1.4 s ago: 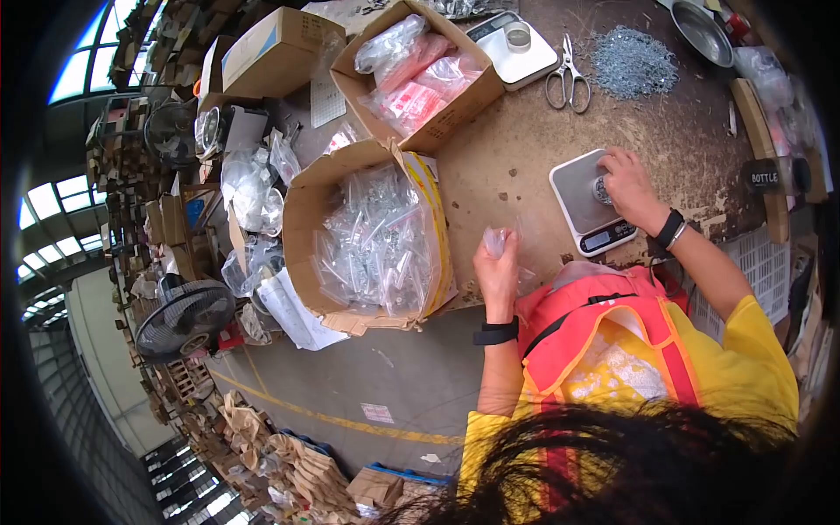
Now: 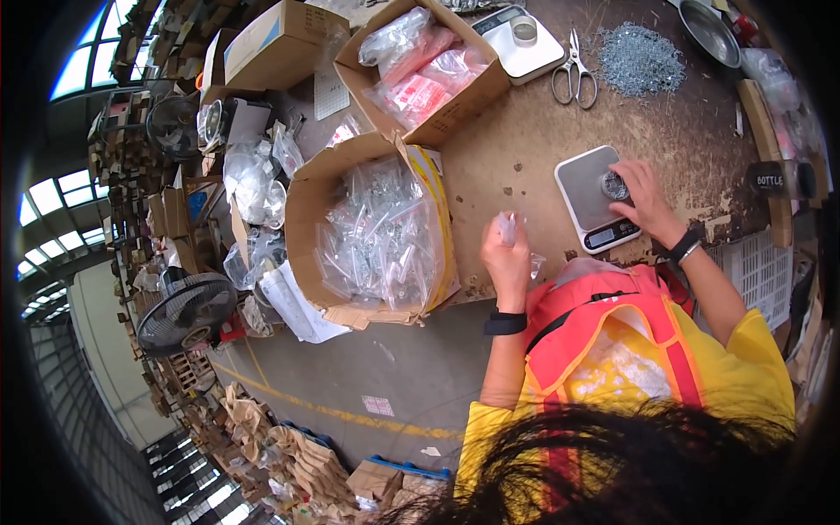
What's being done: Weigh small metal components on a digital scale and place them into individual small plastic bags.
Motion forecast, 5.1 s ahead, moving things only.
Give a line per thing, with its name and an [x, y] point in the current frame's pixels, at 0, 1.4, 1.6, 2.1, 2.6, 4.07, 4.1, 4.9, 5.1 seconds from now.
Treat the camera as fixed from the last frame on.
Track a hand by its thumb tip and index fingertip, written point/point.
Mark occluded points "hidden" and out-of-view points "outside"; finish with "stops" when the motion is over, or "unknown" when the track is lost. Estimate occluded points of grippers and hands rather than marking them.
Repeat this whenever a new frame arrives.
small clear measuring cup: [614, 185] [564, 176] [660, 130] [665, 90] [654, 115] [598, 192] stops
small clear zip bag: [516, 218] [537, 213] [527, 214] stops
left hand: [518, 223]/[513, 218] [531, 218]/[533, 219] [516, 223]/[514, 211] [514, 213]/[521, 210] [514, 217]/[522, 215] stops
right hand: [618, 206]/[617, 167] [553, 190]/[578, 175] [649, 140]/[661, 122] [655, 96]/[668, 82] [646, 131]/[655, 106] [644, 129]/[643, 129] [645, 130]/[643, 130] [659, 96]/[662, 99] [640, 143]/[642, 144]

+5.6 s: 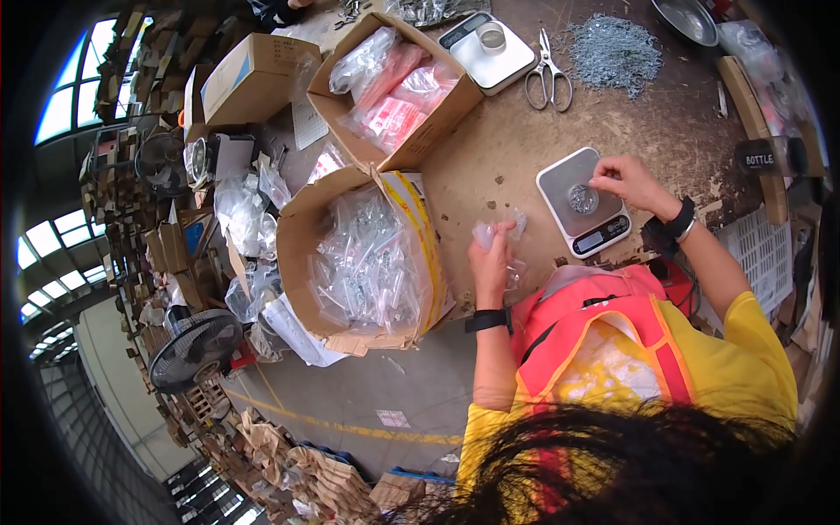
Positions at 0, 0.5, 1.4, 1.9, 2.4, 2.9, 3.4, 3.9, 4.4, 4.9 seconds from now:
bunch of empty small plastic bags: [483, 235] [486, 229] [497, 233] [502, 234] [497, 239] [368, 346] [485, 275] [492, 240] [508, 233] [495, 228]
small clear zip bag: [516, 224] [520, 221] [533, 225] [531, 224] [525, 222] hidden hidden hidden hidden hidden
left hand: [501, 228]/[511, 226] [506, 224]/[512, 227] [515, 223]/[516, 220] [515, 224]/[517, 227] [509, 229]/[512, 228] [381, 315]/[374, 316] [507, 268]/[492, 266] [517, 231]/[514, 231] [537, 230]/[528, 225] [518, 220]/[522, 212]
right hand: [593, 183]/[602, 187] [634, 108]/[631, 97] [543, 212]/[538, 204] [545, 208]/[537, 195] [546, 212]/[546, 208] [629, 100]/[633, 87] [640, 94]/[643, 91] [590, 211]/[580, 177] [563, 224]/[556, 179] [570, 219]/[560, 199]

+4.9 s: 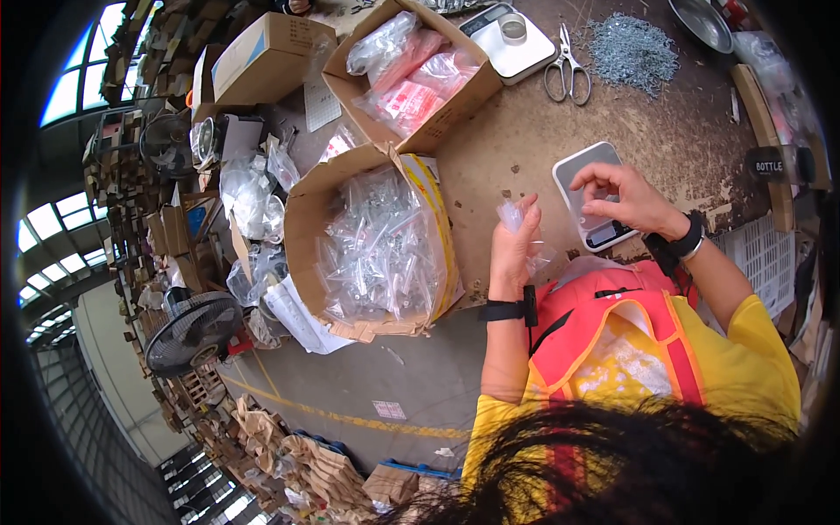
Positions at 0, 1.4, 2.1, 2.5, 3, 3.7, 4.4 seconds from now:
small clear measuring cup: [597, 193] [597, 193] [597, 193] [597, 190] [569, 217] [563, 198] [648, 73]
bunch of empty small plastic bags: [511, 217] [499, 228] [506, 231] [515, 224] [536, 230] [535, 230] [513, 229]
small clear zip bag: [584, 210] [517, 212] [522, 218] [527, 210] [551, 216] [551, 216] [542, 218]
left hand: [534, 209]/[537, 202] [515, 215]/[513, 219] [520, 222]/[516, 224] [525, 216]/[518, 218] [543, 222]/[537, 219] [545, 228]/[542, 219] [526, 226]/[530, 218]
right hand: [588, 210]/[578, 190] [617, 199]/[624, 191] [626, 164]/[624, 147] [599, 215]/[597, 175] [569, 237]/[569, 202] [560, 225]/[578, 195] [637, 83]/[652, 66]

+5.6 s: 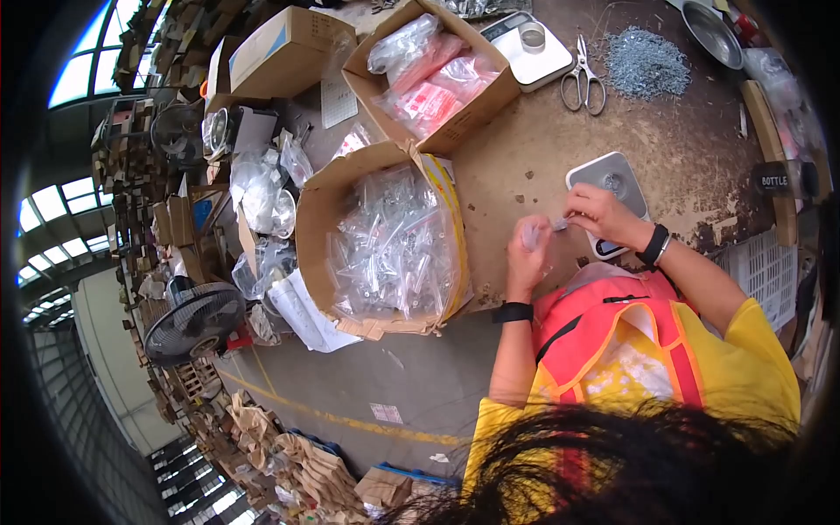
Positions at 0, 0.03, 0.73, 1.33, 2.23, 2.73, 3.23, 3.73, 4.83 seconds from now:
bunch of empty small plastic bags: [529, 236] [528, 237] [533, 232] [524, 243] [533, 242] [519, 230] [531, 219] [530, 238] [516, 233]
small clear zip bag: hidden hidden hidden hidden hidden hidden [571, 250] [578, 234] [532, 213]
left hand: [547, 226]/[546, 222] [546, 227]/[545, 222] [546, 222]/[545, 223] [540, 231]/[538, 232] [551, 233]/[555, 238] [534, 214]/[539, 221] [547, 203]/[550, 214] [560, 234]/[558, 230] [528, 223]/[519, 226]
right hand: [573, 222]/[570, 213] [573, 219]/[571, 211] [574, 214]/[576, 203] [596, 204]/[596, 190] [659, 117]/[663, 114] [638, 120]/[642, 120] [577, 234]/[581, 221] [604, 211]/[606, 209] [607, 207]/[611, 175]

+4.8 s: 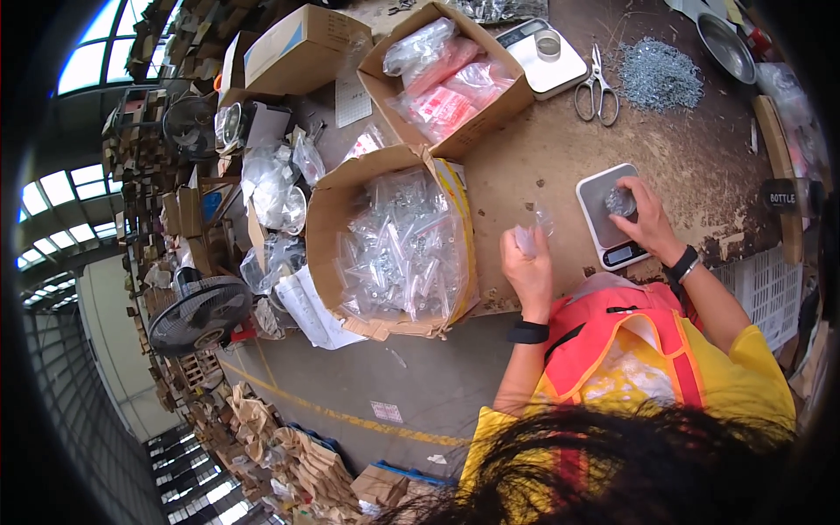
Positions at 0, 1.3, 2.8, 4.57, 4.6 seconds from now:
small clear measuring cup: [619, 202] [582, 220] [620, 204] stops
bunch of empty small plastic bags: [525, 240] [562, 249] [523, 251] stops
small clear zip bag: [542, 220] [571, 237] [557, 242] stops
left hand: [538, 231]/[528, 233] [570, 245]/[568, 244] [540, 243]/[545, 242] stops
right hand: [616, 219]/[622, 186] [567, 237]/[597, 218] [619, 223]/[622, 191] [686, 120]/[674, 114] [684, 122]/[674, 115]

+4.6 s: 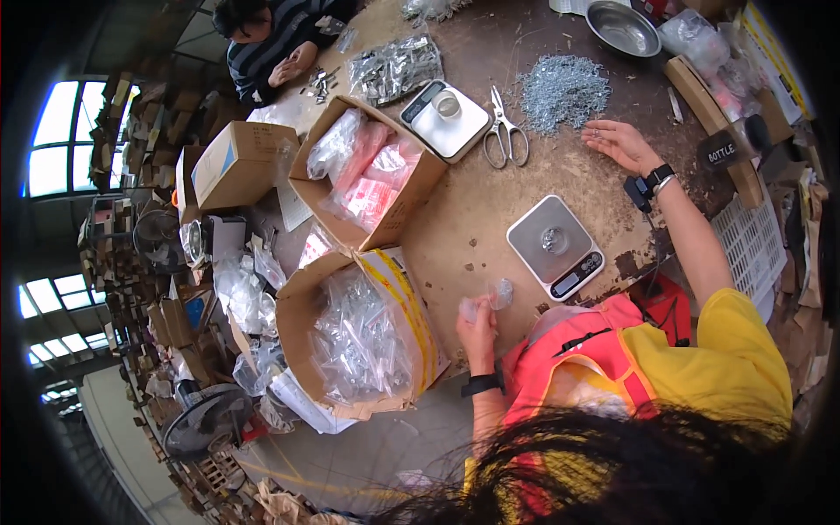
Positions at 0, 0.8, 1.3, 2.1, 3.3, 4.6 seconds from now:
bunch of empty small plastic bags: [469, 310] [471, 310] [475, 310] [476, 308] [489, 302] [347, 416]
left hand: [483, 300]/[491, 299] [487, 299]/[495, 298] [486, 299]/[491, 296] [491, 294]/[491, 292] [499, 291]/[499, 293] [357, 389]/[343, 386]
right hand: [599, 128]/[588, 124] [571, 216]/[556, 215] [578, 207]/[563, 201] [515, 274]/[510, 267] [513, 280]/[509, 267] [564, 206]/[568, 203]

